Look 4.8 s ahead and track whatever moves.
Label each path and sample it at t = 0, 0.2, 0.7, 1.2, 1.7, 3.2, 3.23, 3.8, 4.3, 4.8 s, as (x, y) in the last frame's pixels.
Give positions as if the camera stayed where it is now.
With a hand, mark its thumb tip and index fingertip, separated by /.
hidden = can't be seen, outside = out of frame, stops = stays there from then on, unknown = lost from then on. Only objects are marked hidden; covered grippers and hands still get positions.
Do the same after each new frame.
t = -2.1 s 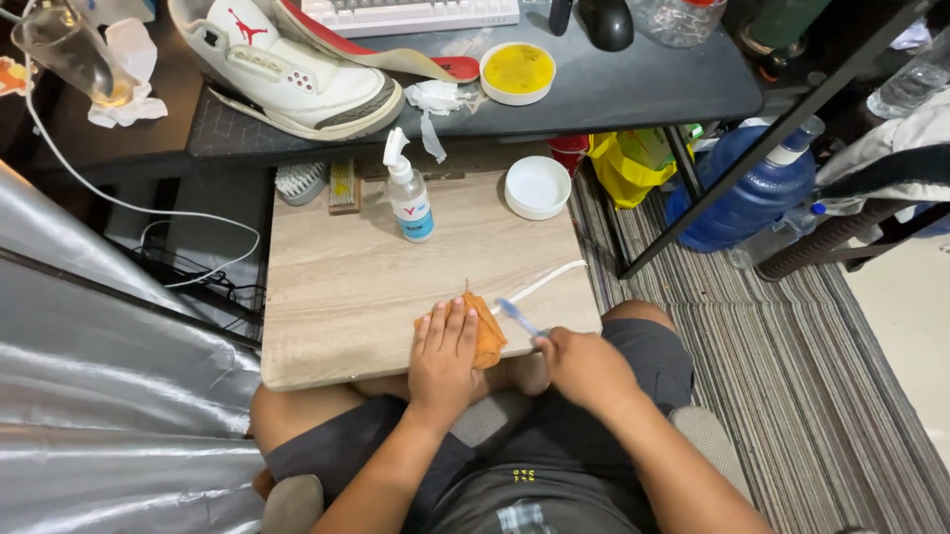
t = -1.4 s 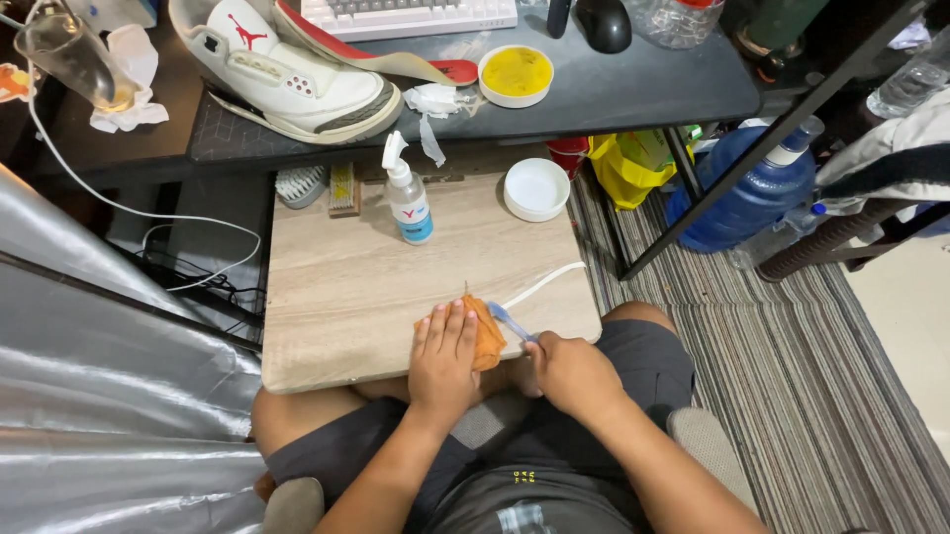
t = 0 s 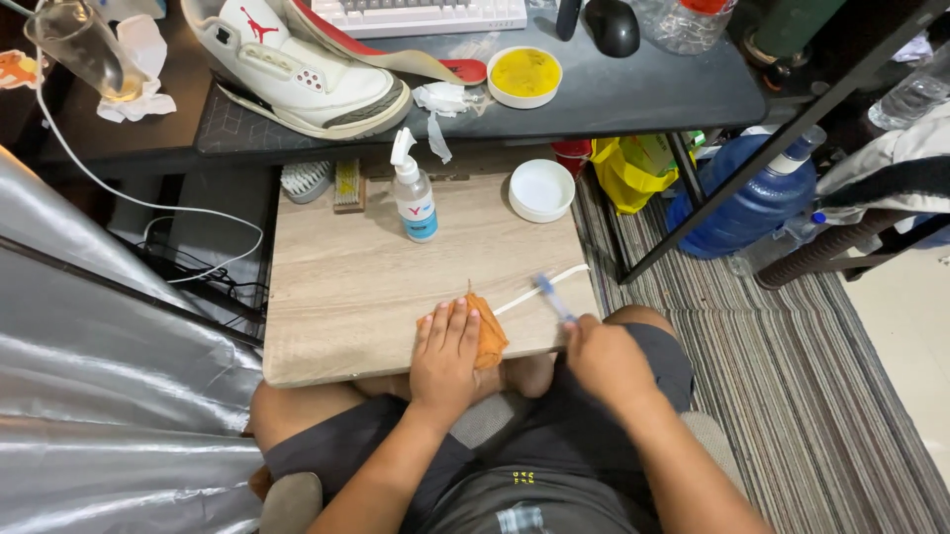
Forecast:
blue toothbrush: (555, 300) (516, 327) (580, 290) (547, 307) (513, 328) (515, 325) (519, 322) (512, 326) (558, 301) (527, 321)
right hand: (572, 330)/(586, 340) (538, 350)/(549, 360) (598, 318)/(608, 329) (567, 334)/(582, 344) (534, 349)/(548, 362) (534, 349)/(550, 360) (539, 347)/(554, 358) (530, 349)/(542, 361) (577, 329)/(589, 342) (543, 344)/(555, 355)

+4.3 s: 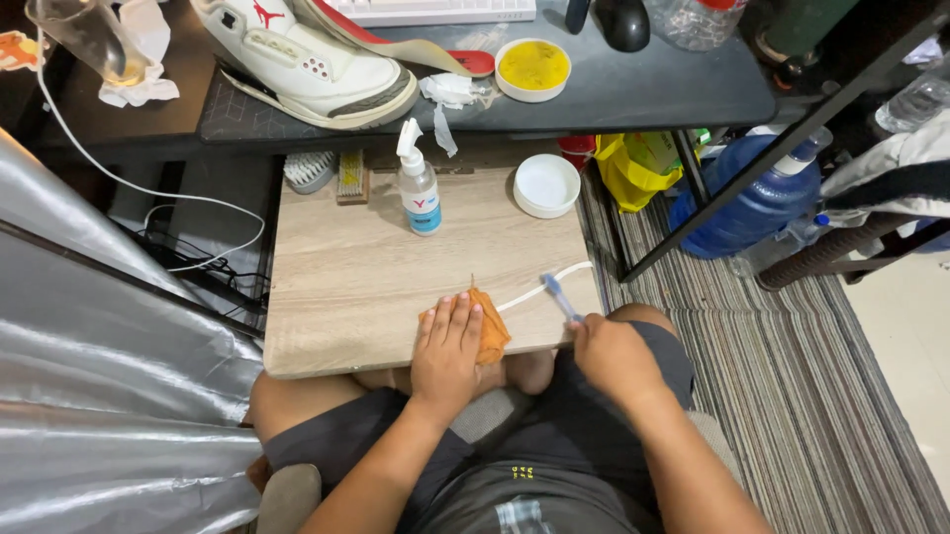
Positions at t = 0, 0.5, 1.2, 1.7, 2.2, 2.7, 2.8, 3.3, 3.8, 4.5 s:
blue toothbrush: (561, 298) (529, 317) (537, 310) (520, 320) (570, 295) (539, 314) (556, 304) (520, 319) (539, 306) (523, 313)
right hand: (579, 327)/(591, 339) (545, 341)/(557, 353) (553, 336)/(564, 350) (535, 346)/(550, 359) (582, 322)/(597, 333) (554, 337)/(561, 348) (569, 327)/(579, 341) (538, 345)/(547, 352) (556, 334)/(566, 343) (543, 337)/(557, 351)

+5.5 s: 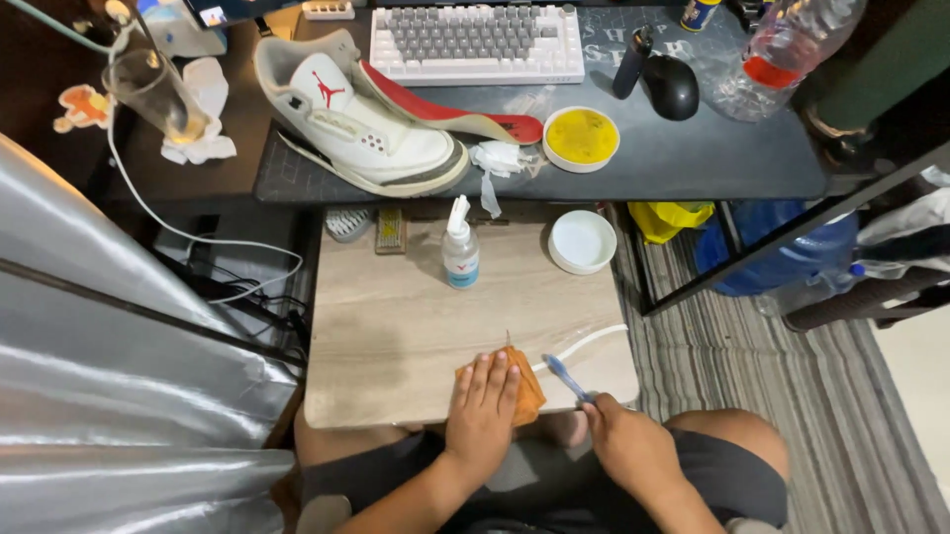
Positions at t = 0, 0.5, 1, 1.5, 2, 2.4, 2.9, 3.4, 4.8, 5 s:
blue toothbrush: (567, 380) (538, 357) (529, 353) (520, 357) (527, 357) (573, 341) (546, 349) (521, 360) (525, 356) (532, 356)
orange cloth: (512, 386) (488, 358) stops
left hand: (507, 398)/(517, 368) (484, 369)/(495, 341) (479, 365)/(495, 337) stops
right hand: (588, 412)/(598, 414) (555, 382)/(564, 394) (546, 380)/(552, 393) (537, 382)/(543, 396) (542, 383)/(548, 398) (583, 368)/(589, 385) (558, 378)/(567, 395) (531, 388)/(545, 401) (540, 384)/(546, 401) (544, 384)/(550, 398)

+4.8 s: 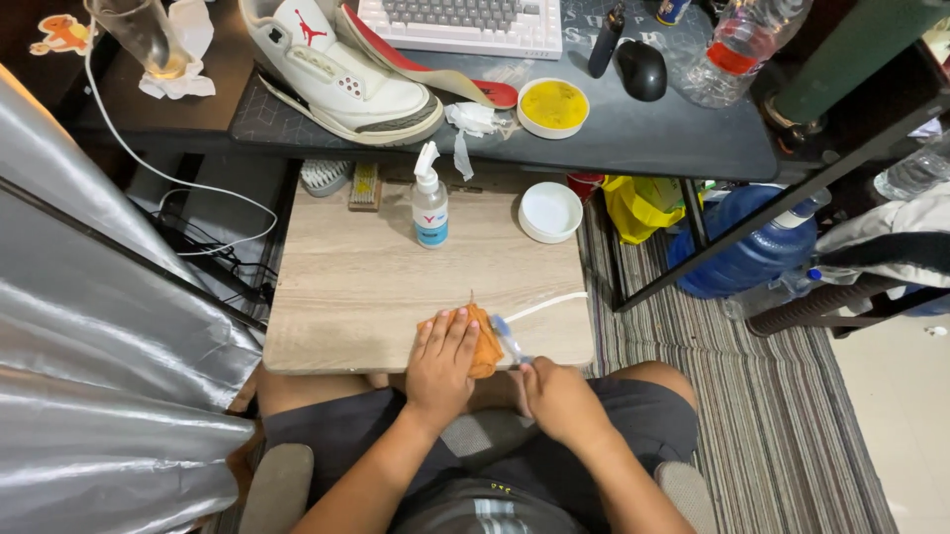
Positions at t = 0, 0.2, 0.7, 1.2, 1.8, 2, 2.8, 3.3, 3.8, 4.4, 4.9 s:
blue toothbrush: (509, 341) (516, 341) (527, 333) (553, 327) (532, 334) (556, 325) (538, 333) (529, 340) (526, 342) (525, 346) (548, 337)
right hand: (526, 367)/(534, 384) (530, 367)/(537, 380) (541, 361)/(545, 375) (562, 353)/(568, 372) (543, 357)/(547, 375) (566, 351)/(573, 369) (554, 359)/(569, 371) (550, 365)/(563, 374) (543, 369)/(556, 381) (541, 374)/(553, 380) (564, 360)/(573, 374)

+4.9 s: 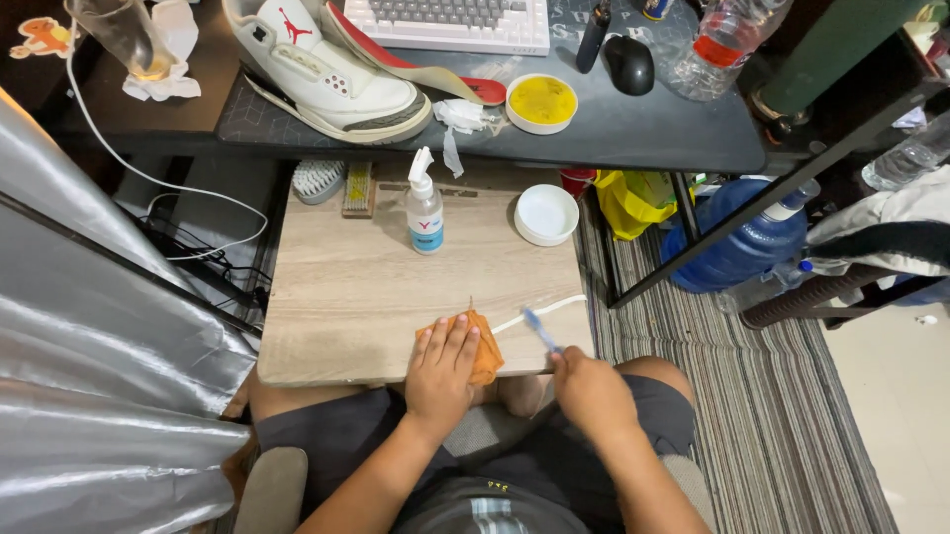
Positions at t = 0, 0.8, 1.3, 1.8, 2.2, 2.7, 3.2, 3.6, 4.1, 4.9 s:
blue toothbrush: (542, 332) (540, 305) (494, 332) (512, 320) (538, 312) (518, 324) (489, 340) (544, 308) (550, 307) (532, 312)
orange cloth: (469, 347) (457, 329) stops
left hand: (465, 366)/(476, 330) (478, 350)/(456, 311) (480, 389)/(461, 313) (448, 368)/(462, 317) stops
right hand: (558, 356)/(567, 369) (556, 326)/(572, 342) (513, 357)/(527, 369) (531, 351)/(542, 359) (554, 336)/(565, 349) (540, 353)/(549, 362) (512, 367)/(523, 377) (563, 344)/(571, 352) (567, 336)/(577, 347) (550, 340)/(560, 353)

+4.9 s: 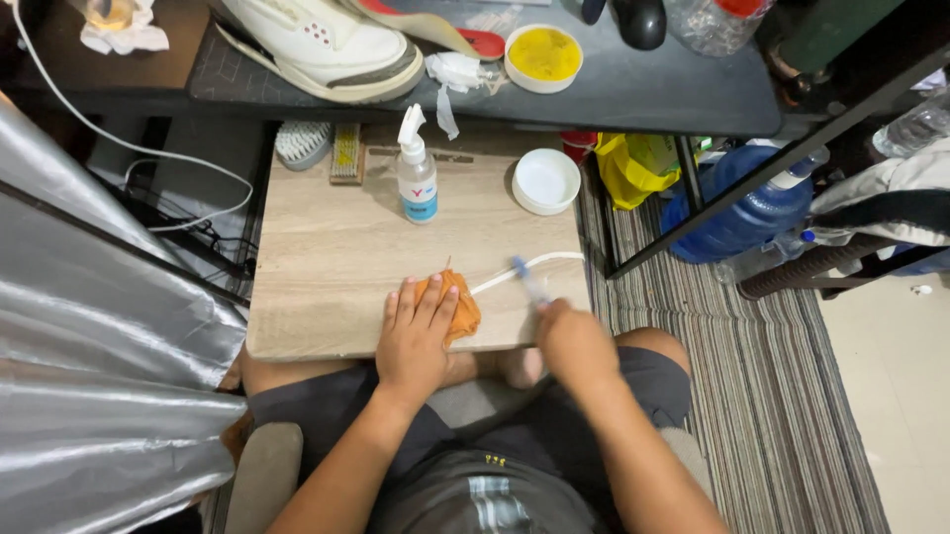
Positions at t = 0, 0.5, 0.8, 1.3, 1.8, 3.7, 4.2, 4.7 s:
blue toothbrush: (530, 283) (543, 279) (493, 302) (545, 277) (536, 286) (533, 284) (550, 279) (549, 281)
white shoelace: (509, 274) (509, 274) (509, 274) (509, 274) (509, 274) (509, 274) (484, 288) (479, 288)
left hand: (442, 334)/(456, 288) (440, 337)/(456, 288) (445, 342)/(456, 288) (441, 337)/(455, 289) (439, 337)/(457, 287) outside (374, 352)/(366, 341) (345, 361)/(344, 366)
right hand: (548, 312)/(558, 325) (561, 318)/(573, 325) (512, 330)/(524, 343) (559, 304)/(572, 319) (549, 314)/(559, 325) (553, 313)/(564, 323) (567, 307)/(577, 321) (567, 306)/(576, 320)

